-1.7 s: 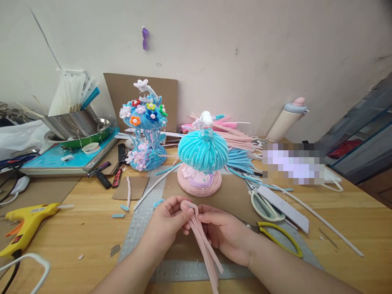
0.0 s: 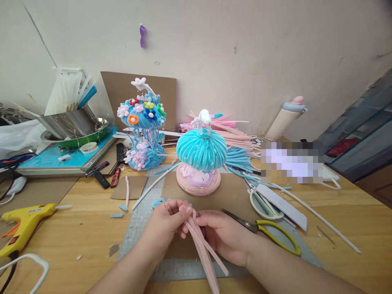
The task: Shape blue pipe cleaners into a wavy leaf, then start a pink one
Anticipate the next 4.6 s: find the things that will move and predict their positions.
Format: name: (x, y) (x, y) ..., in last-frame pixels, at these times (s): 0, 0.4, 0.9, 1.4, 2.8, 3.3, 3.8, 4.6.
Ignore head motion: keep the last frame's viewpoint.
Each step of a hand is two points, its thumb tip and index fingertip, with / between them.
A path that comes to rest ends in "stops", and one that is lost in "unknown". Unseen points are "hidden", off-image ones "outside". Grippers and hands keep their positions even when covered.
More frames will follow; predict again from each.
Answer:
left hand: (194, 206)/(191, 214) (194, 205)/(192, 213) (194, 206)/(192, 214) (196, 207)/(198, 212) (197, 210)/(197, 212) (199, 211)/(198, 221) (193, 204)/(191, 211) (193, 205)/(191, 210)
right hand: (196, 220)/(187, 232) (197, 219)/(188, 231) (197, 218)/(188, 231) (198, 210)/(193, 217) (196, 213)/(190, 223) (197, 212)/(196, 215) (195, 211)/(196, 212) (196, 212)/(197, 216)

